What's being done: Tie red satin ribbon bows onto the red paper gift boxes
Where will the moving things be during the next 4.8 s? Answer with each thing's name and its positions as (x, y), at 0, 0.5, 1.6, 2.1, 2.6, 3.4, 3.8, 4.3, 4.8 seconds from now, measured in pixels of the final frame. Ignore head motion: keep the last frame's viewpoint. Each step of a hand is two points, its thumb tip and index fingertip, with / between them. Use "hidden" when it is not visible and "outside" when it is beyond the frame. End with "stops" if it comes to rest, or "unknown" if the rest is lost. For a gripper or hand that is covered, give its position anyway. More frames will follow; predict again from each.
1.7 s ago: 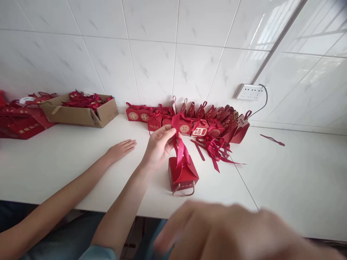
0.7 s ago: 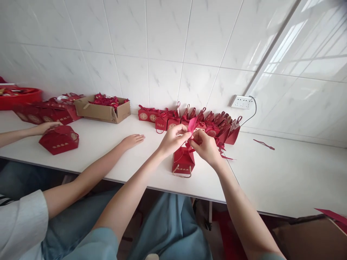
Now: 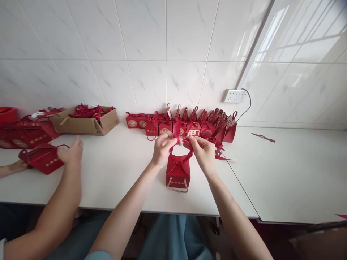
square red gift box with gold rope handles: (178, 172) (178, 172) (178, 172) (180, 181) (182, 182) (184, 187) (183, 186) (184, 184) (186, 190)
red satin ribbon: (179, 141) (181, 148) (180, 164) (181, 174) (183, 175) (183, 181) (182, 181) (184, 180) (181, 183)
left hand: (177, 138)/(177, 142) (155, 139)/(152, 143) (154, 164)/(149, 155) (172, 179)/(166, 181) (168, 175)/(159, 183) (165, 178)/(154, 185) (166, 180)/(160, 188) (172, 179)/(164, 186) (174, 181)/(170, 184)
right hand: (190, 136)/(185, 140) (205, 144)/(206, 142) (211, 162)/(214, 156) (191, 173)/(198, 185) (197, 172)/(202, 183) (201, 180)/(211, 189) (198, 182)/(205, 190) (198, 181)/(203, 189) (187, 180)/(184, 182)

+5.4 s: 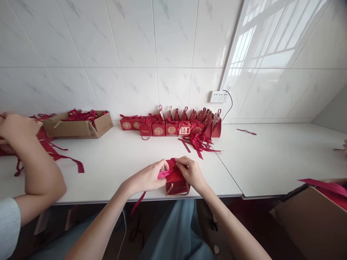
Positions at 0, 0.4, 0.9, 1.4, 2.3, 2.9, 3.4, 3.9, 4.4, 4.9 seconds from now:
red satin ribbon: (168, 172) (172, 163) (173, 164) (173, 164) (179, 166) (180, 168) (180, 168) (179, 171) stops
left hand: (165, 179)/(168, 174) (171, 162)/(173, 168) (176, 156)/(175, 156) (169, 163)/(171, 164) (178, 167)/(182, 172) (178, 165)/(181, 172) (171, 166)/(171, 171) (170, 172)/(167, 181) (172, 169)/(169, 178) (171, 169)/(167, 179)
right hand: (177, 163)/(171, 163) (178, 164)/(173, 162) (177, 166)/(177, 162) (177, 164)/(181, 162) (182, 164)/(182, 167) (181, 170)/(180, 172) (188, 170)/(187, 175) (193, 166)/(196, 173) (183, 168)/(192, 177) (187, 168)/(193, 178)

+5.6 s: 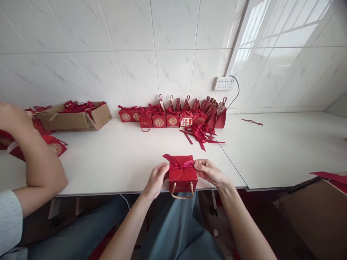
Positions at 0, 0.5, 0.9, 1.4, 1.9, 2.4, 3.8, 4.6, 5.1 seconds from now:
square red gift box with gold rope handles: (183, 173) (176, 167) (175, 167) (178, 171) (187, 176) (187, 179) (184, 179) stops
red satin ribbon: (181, 165) (176, 159) (175, 162) (177, 164) (185, 171) (183, 176) (182, 173) stops
left hand: (171, 164)/(167, 174) (158, 161)/(151, 154) (164, 161)/(163, 157) (161, 165)/(161, 169) (163, 200)/(166, 209) (179, 175)/(179, 178) (176, 166)/(174, 173) (179, 163)/(174, 171) (178, 162)/(175, 169)
right hand: (194, 165)/(200, 171) (200, 169)/(194, 174) (186, 175)/(190, 156) (184, 184)/(190, 154) (196, 190)/(194, 158) (196, 196)/(193, 160) (191, 169)/(199, 171) (187, 165)/(200, 172) (188, 164)/(200, 171)

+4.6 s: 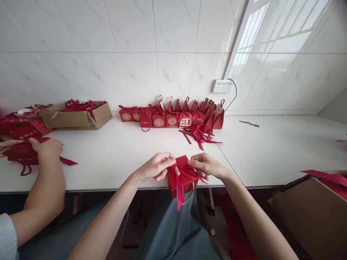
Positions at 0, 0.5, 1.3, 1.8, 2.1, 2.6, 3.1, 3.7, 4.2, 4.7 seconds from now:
square red gift box with gold rope handles: (182, 176) (181, 176) (181, 176) (181, 175) (181, 176) (179, 175) (161, 178) (162, 176) stops
red satin ribbon: (179, 170) (179, 170) (178, 169) (180, 168) (180, 169) (177, 170) (160, 173) (160, 170) stops
left hand: (177, 160)/(173, 168) (177, 159)/(174, 166) (171, 164)/(169, 164) (172, 164)/(170, 157) (171, 166)/(161, 178) (166, 168)/(162, 178) (148, 172)/(144, 181) (150, 167)/(143, 181) (142, 164)/(142, 167) (162, 167)/(161, 169)
right hand: (185, 162)/(197, 168) (186, 160)/(197, 168) (185, 160)/(197, 166) (190, 155)/(200, 167) (188, 158)/(199, 168) (187, 158)/(195, 169) (171, 162)/(177, 172) (174, 160)/(183, 172) (180, 162)/(181, 175) (172, 175)/(180, 188)

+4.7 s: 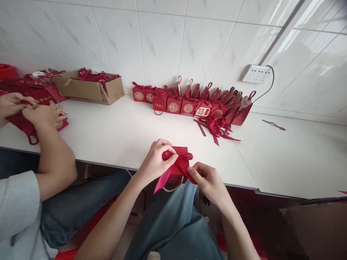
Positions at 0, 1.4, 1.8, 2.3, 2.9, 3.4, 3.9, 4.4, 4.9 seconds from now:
square red gift box with gold rope handles: (177, 163) (177, 165) (176, 162) (176, 164) (182, 164) (197, 166) (198, 169) stops
red satin ribbon: (176, 159) (174, 160) (177, 158) (177, 160) (182, 163) (201, 171) (203, 176) stops
left hand: (176, 155)/(175, 157) (165, 149)/(162, 149) (165, 149)/(155, 161) (163, 152)/(159, 163) (171, 157)/(168, 159) (201, 189)/(208, 196) (206, 199)/(210, 206) (203, 201)/(207, 209) (205, 205)/(208, 211)
right hand: (188, 166)/(194, 180) (198, 185)/(202, 196) (190, 147)/(195, 164) (195, 155)/(196, 165) (184, 182)/(200, 146) (193, 189)/(228, 151) (193, 193)/(231, 153) (192, 195)/(231, 154) (193, 194)/(233, 155)

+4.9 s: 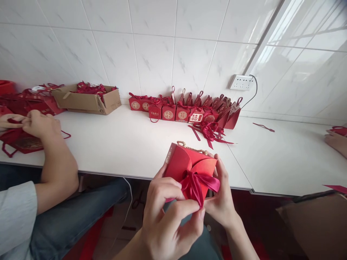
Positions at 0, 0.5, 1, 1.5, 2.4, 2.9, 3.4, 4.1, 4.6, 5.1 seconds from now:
square red gift box with gold rope handles: (190, 172) (192, 172) (194, 173) (195, 173) (202, 175) (200, 177) (218, 182) (246, 191) (259, 198) (270, 208)
red satin ribbon: (193, 178) (196, 180) (199, 181) (198, 181) (204, 183) (201, 179) (218, 185) (246, 194) (264, 207) (275, 220)
left hand: (194, 202)/(197, 207) (197, 204)/(200, 209) (202, 207)/(205, 212) (201, 206)/(206, 210) (204, 207)/(208, 212) (177, 161)/(176, 171) (224, 210)/(233, 181) (231, 178)/(220, 172) (263, 224)/(279, 237) (268, 242)/outside
right hand: (186, 195)/(219, 155) (189, 194)/(222, 157) (191, 195)/(225, 158) (192, 194)/(226, 158) (197, 196)/(233, 160) (203, 196)/(231, 157) unknown

